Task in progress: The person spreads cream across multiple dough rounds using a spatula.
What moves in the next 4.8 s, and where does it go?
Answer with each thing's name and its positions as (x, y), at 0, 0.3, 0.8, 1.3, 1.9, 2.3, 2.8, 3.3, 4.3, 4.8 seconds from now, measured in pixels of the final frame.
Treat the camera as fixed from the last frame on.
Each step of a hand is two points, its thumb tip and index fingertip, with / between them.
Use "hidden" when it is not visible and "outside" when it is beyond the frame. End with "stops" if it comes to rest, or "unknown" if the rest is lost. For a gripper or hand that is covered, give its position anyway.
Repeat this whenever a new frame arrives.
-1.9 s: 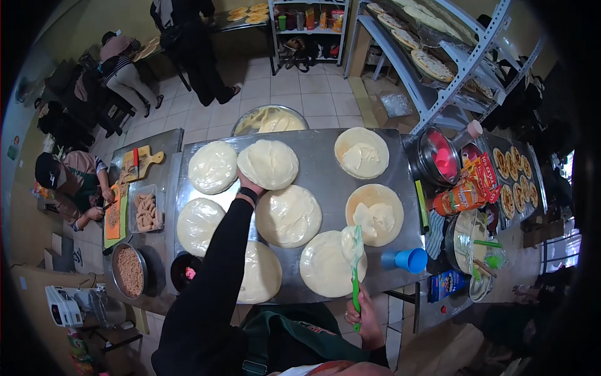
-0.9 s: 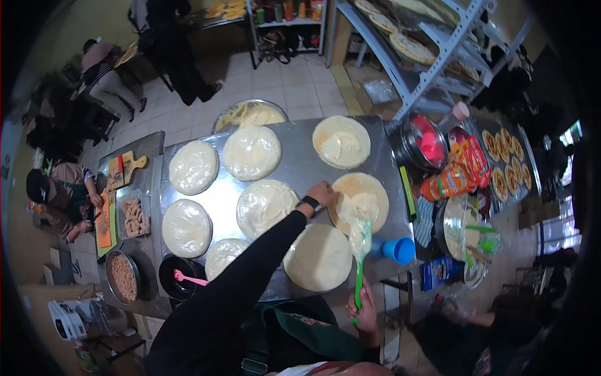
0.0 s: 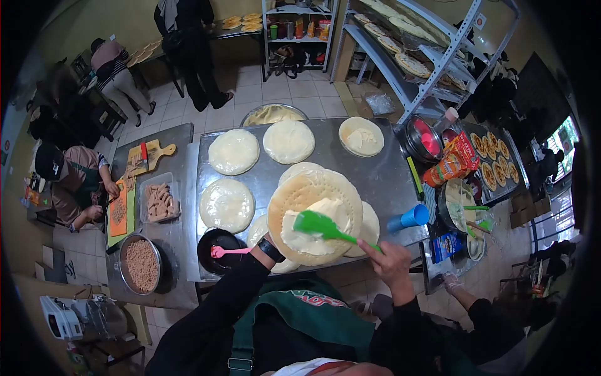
green spatula: (338, 234) (323, 226) (299, 220) (299, 233) (288, 250) (279, 240) (277, 247) (279, 233) (302, 216) (328, 220)
cream-topped dough round: (315, 216) (288, 217) (283, 224) (279, 219) (276, 212) (270, 201) (263, 200) (264, 203) (266, 226) (256, 221)
left hand: (285, 206)/(304, 200) (263, 212)/(282, 204) (258, 217)/(279, 211) unknown
right hand: (372, 251)/(360, 239) (350, 260)/(343, 244) (321, 262)/(317, 242) (327, 269)/(321, 252) (331, 268)/(313, 257) (317, 269)/(305, 254) (313, 275)/(301, 261) (318, 267)/(305, 251) (339, 239)/(325, 225) (356, 254)/(350, 237)

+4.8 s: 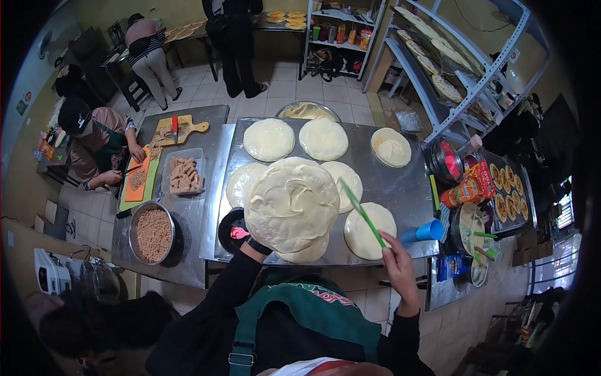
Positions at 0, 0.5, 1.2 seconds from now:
green spatula: (362, 213) (332, 228) (322, 220)
cream-topped dough round: (292, 205) (303, 211) (307, 207)
left hand: (259, 201)/(279, 190) (276, 205)/(297, 198) (287, 201)/(303, 199)
right hand: (383, 250)/(380, 233) (355, 260)/(351, 242) (346, 256)/(343, 238)

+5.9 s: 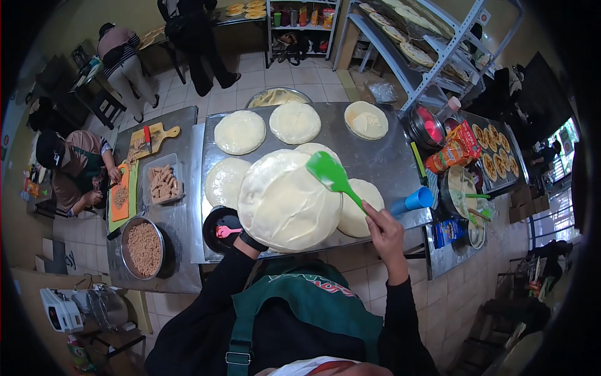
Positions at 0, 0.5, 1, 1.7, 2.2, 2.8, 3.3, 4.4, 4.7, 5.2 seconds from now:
green spatula: (345, 187) (366, 204) (337, 197) (358, 219) (388, 211) (425, 183) (432, 195) (446, 221) (447, 220) (419, 173)
cream-topped dough round: hidden hidden hidden (356, 200) (371, 182) (357, 164) (363, 158) (391, 165) stops
cream-topped dough round: (366, 121) (366, 121) (366, 121) (366, 121) (366, 121) (366, 121) (366, 121) (364, 119) (373, 120) (403, 163)
right hand: (369, 221)/(365, 204) (379, 245)/(375, 227) (348, 239)/(346, 222) (387, 241)/(382, 227) (413, 229)/(408, 218) (435, 207)/(436, 191) (442, 219)/(442, 205) (448, 248)/(453, 237) (448, 244)/(452, 234) (442, 197)/(439, 181)

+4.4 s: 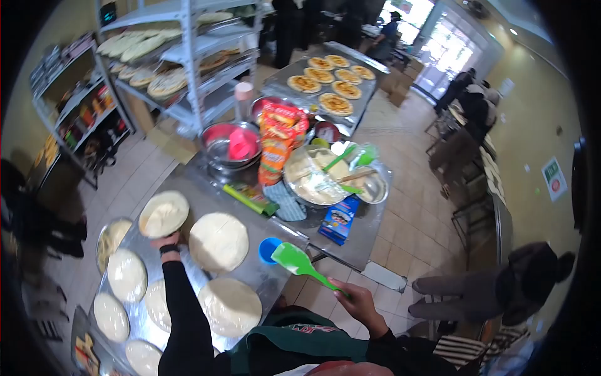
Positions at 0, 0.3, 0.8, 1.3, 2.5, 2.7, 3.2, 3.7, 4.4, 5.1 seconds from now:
green spatula: (310, 271) (309, 270) (225, 282) (232, 312) (222, 319) (212, 340) (205, 326) (188, 303) (194, 362) (203, 355)
cream-topped dough round: (164, 214) (162, 227) (203, 283) hidden (165, 333) (161, 339) (165, 346) (182, 348) (184, 329) hidden
left hand: (151, 230)/(159, 219) (154, 246)/(158, 234) (185, 288)/(192, 274) unknown
right hand: (335, 295)/(331, 281) (331, 294)/(328, 281) (273, 276)/(250, 277) (272, 311)/(254, 305) (269, 321)/(245, 325) (260, 329)/(236, 334) (251, 318)/(232, 317) (234, 299)/(211, 299) (238, 350)/(213, 349) (244, 345)/(221, 347)

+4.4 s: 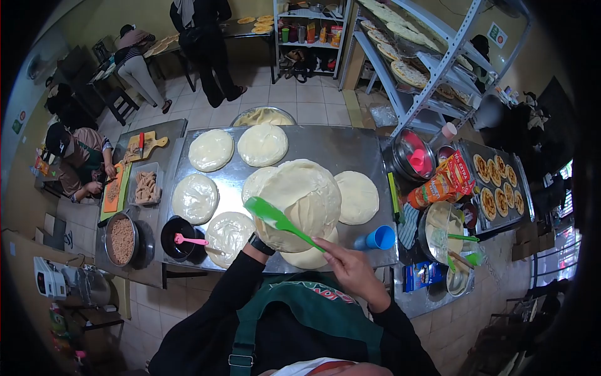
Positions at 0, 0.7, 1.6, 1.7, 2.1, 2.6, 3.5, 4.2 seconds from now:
green spatula: (287, 226) (292, 231) (337, 199) (315, 201) (339, 213) (355, 197) (338, 227) (293, 233)
right hand: (327, 253)/(319, 233) (329, 257)/(317, 240) (361, 233)/(354, 217) (346, 233)/(339, 218) (360, 247)/(355, 233) (378, 227)/(374, 211) (359, 253)/(354, 239) (332, 261)/(321, 245)

